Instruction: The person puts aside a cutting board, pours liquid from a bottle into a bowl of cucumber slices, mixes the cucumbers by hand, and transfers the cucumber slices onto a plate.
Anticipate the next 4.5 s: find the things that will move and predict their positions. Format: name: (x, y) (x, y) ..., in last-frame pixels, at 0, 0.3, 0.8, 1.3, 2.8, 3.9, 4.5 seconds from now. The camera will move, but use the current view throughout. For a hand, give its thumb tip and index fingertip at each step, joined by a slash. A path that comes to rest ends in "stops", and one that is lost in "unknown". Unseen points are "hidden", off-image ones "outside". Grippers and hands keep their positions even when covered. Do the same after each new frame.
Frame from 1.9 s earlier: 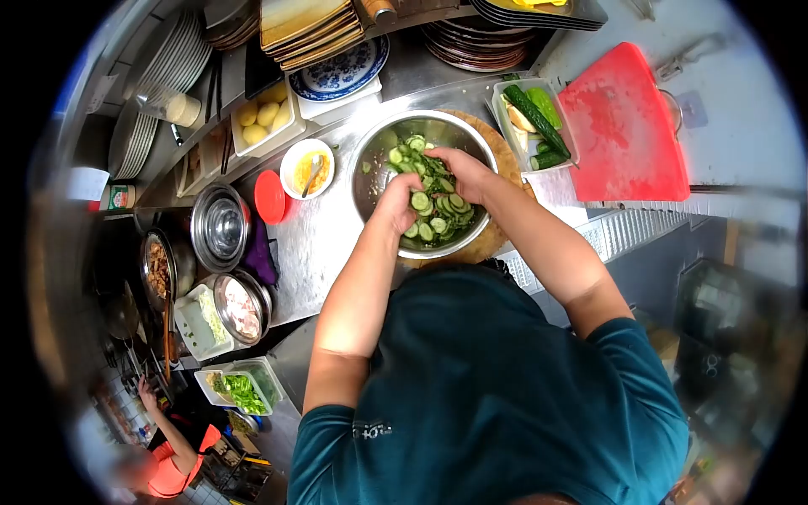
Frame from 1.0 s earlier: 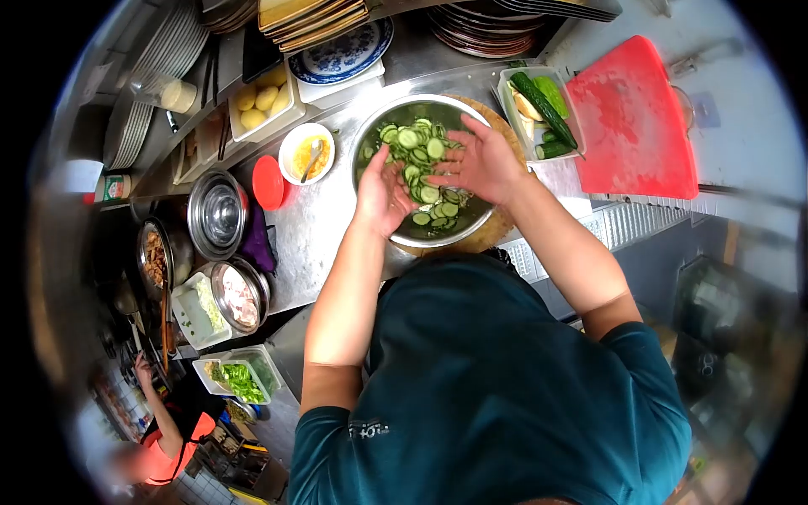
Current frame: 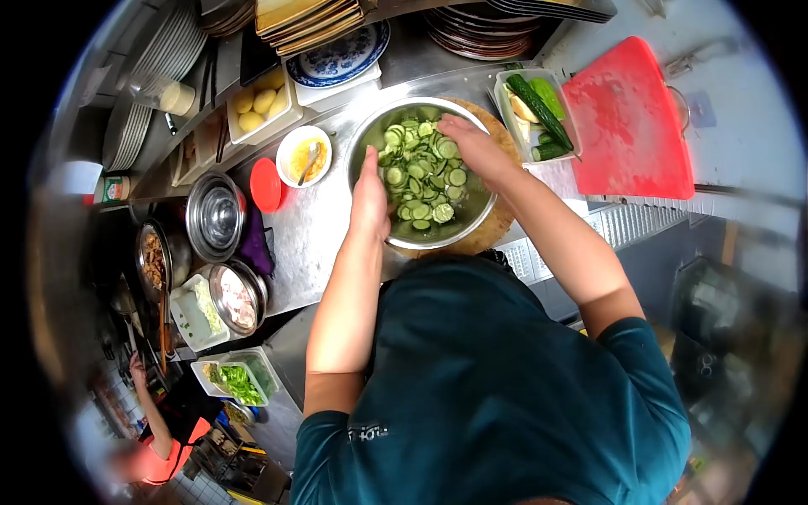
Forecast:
pile of cucumber slices: (422, 174) (417, 176) (416, 170) (422, 176) (421, 175) (431, 188) (428, 184)
left hand: (369, 147)/(393, 151) (387, 165)/(410, 177) (418, 187)/(409, 159) (396, 149)/(399, 133) (417, 179)/(416, 159) (417, 160)/(399, 134) (404, 165)/(389, 143)
right hand: (441, 123)/(440, 116) (439, 159)/(420, 170) (424, 175)/(418, 153) (430, 145)/(430, 133) (434, 166)/(437, 151) (423, 145)/(414, 132) (431, 144)/(430, 132)

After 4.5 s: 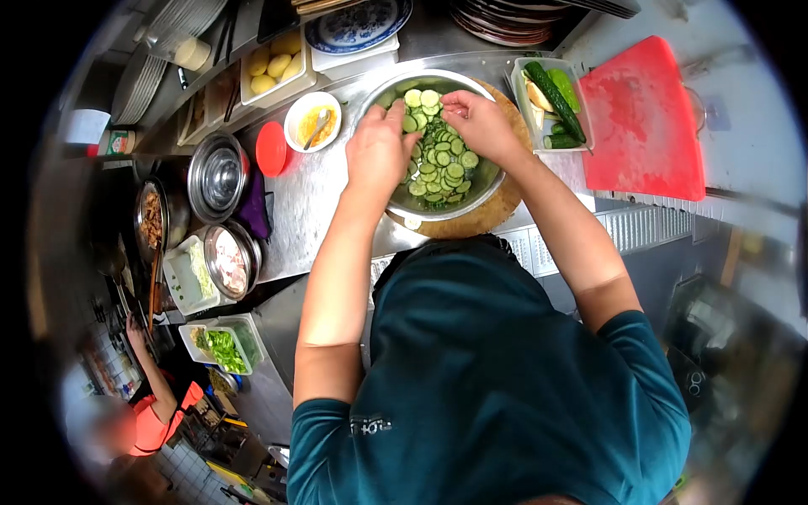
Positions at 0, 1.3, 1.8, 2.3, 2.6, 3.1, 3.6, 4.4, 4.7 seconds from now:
left hand: (413, 131)/(400, 108) (382, 237)/(372, 237) (430, 417)/(447, 417) (441, 148)/(417, 114) (428, 129)/(425, 122) (412, 153)/(401, 137) (410, 131)/(390, 109) (387, 117)/(396, 128) (407, 122)/(433, 130)
right hand: (443, 115)/(443, 103) (443, 126)/(446, 111) (451, 124)/(457, 110) (437, 122)/(441, 110) (438, 118)/(447, 106) (455, 134)/(460, 134) (463, 95)/(454, 96) (468, 109)/(455, 120) (454, 116)/(430, 121)

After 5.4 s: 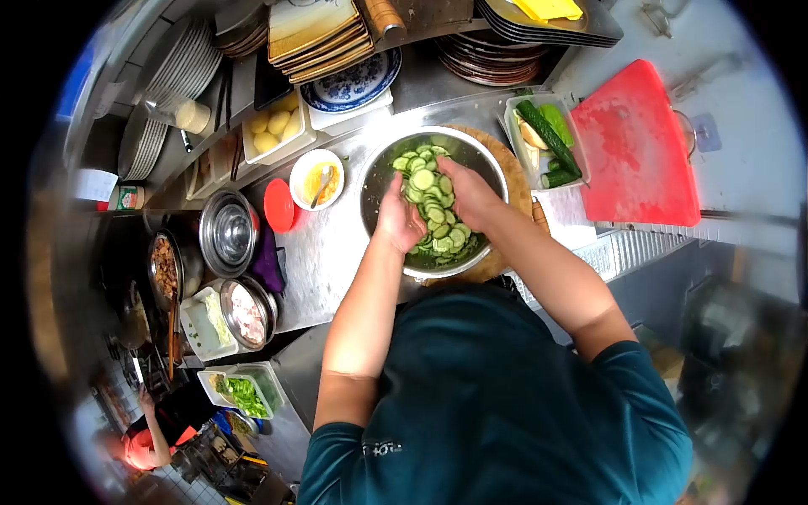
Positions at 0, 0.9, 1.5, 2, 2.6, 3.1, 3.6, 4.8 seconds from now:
pile of cucumber slices: (432, 202) (427, 202) (428, 207) (425, 202) (425, 205) (428, 213) (427, 218) (424, 208)
left hand: (400, 173)/(428, 171) (396, 171)/(392, 175) (379, 169)/(402, 176) (395, 180)/(426, 182) (389, 163)/(425, 167) (389, 183)/(390, 184) (385, 202)/(381, 194) (379, 205)/(375, 198)
right hand: (439, 156)/(420, 166) (463, 151)/(458, 160) (457, 146)/(454, 155) (448, 164)/(428, 174) (436, 156)/(414, 167) (441, 171)/(431, 172) (421, 176)/(414, 156) (565, 464)/(535, 477)

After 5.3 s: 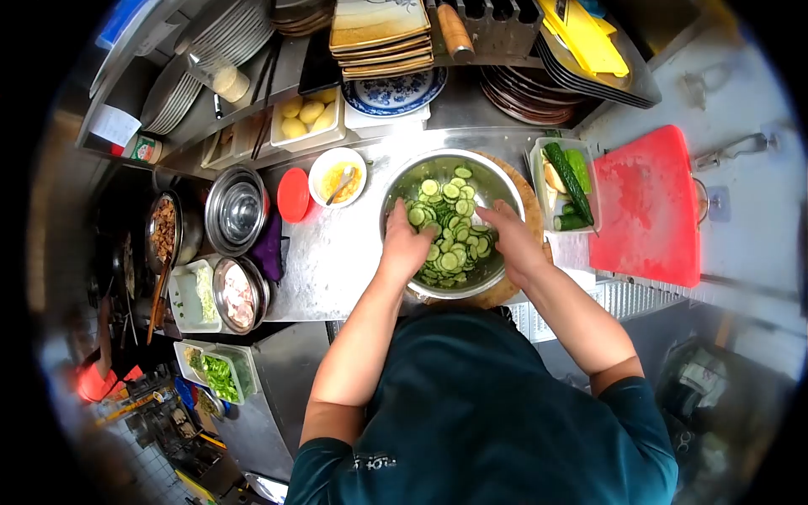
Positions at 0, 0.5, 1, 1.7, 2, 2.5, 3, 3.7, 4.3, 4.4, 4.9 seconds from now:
left hand: (422, 226)/(400, 198) (437, 223)/(430, 195) (431, 274)/(445, 272) (448, 234)/(440, 207) (429, 203)/(424, 171) (434, 195)/(444, 188) (461, 208)/(457, 205) (420, 214)/(423, 212) (332, 190)/(332, 189) (329, 187)/(328, 187) (320, 191)/(318, 192)
right hand: (482, 207)/(484, 201) (456, 202)/(454, 183) (470, 273)/(468, 277) (453, 217)/(448, 201) (466, 180)/(471, 169) (459, 184)/(445, 179) (490, 207)/(495, 201) (497, 202)/(496, 197) (489, 208)/(494, 199) (492, 205)/(497, 198) (495, 202)/(499, 195)

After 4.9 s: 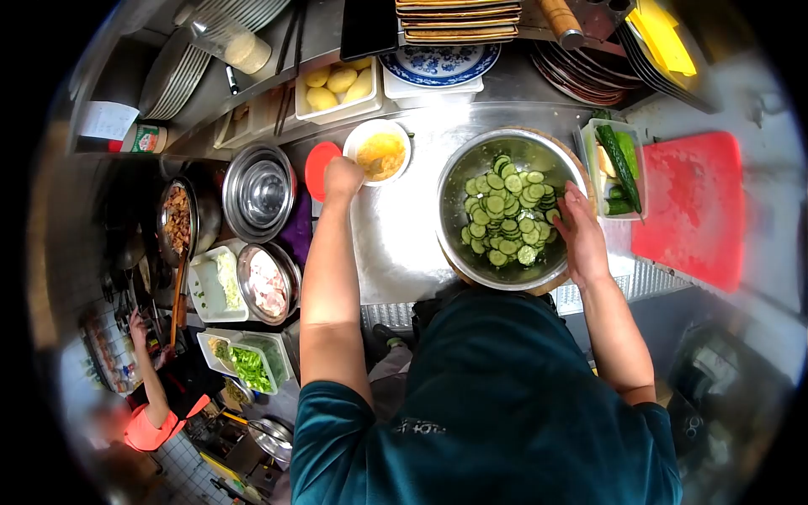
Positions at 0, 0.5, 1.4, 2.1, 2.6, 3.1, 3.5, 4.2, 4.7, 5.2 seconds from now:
small metal spoon: (371, 168) (378, 164) (533, 218) (366, 161) (386, 168) stops
left hand: (356, 168)/(354, 169) (372, 167)/(371, 173) (512, 240)/(516, 233) (359, 172)/(355, 175) (406, 175)/(396, 157) (526, 212)/(523, 180) (514, 212)/(512, 186) (485, 209)/(476, 182) (511, 201)/(508, 197) (511, 207)/(499, 167)

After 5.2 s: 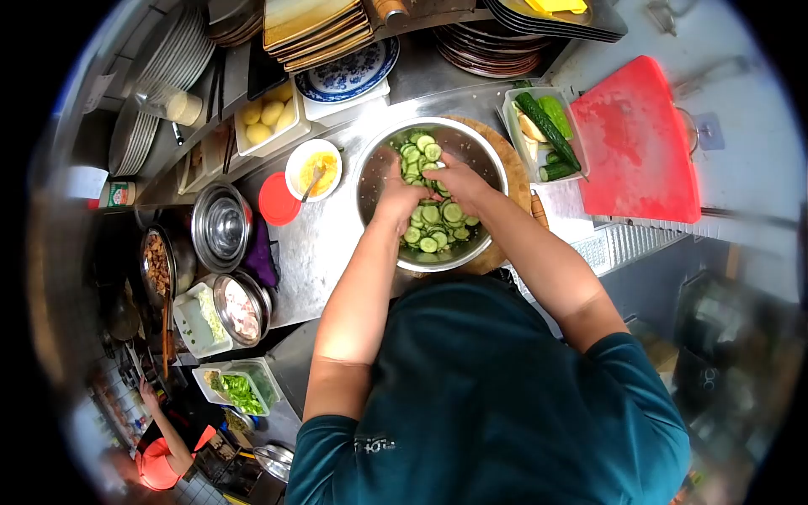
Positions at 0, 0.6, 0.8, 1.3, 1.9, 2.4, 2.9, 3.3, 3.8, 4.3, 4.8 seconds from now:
left hand: (425, 191)/(411, 157) (427, 228)/(419, 211) (423, 233)/(412, 194) (410, 168)/(396, 169) (394, 164)/(412, 171) (414, 154)/(439, 164) (422, 195)/(404, 209) (402, 176)/(421, 182) (406, 165)/(429, 168) (411, 168)/(411, 165) (424, 190)/(425, 146)
right hand: (423, 170)/(419, 159) (466, 229)/(440, 192) (454, 198)/(431, 172) (445, 156)/(449, 170) (452, 142)/(441, 147) (431, 153)/(427, 158) (462, 171)/(451, 182) (459, 163)/(432, 171) (437, 158)/(421, 167) (440, 172)/(439, 158) (447, 170)/(427, 138)

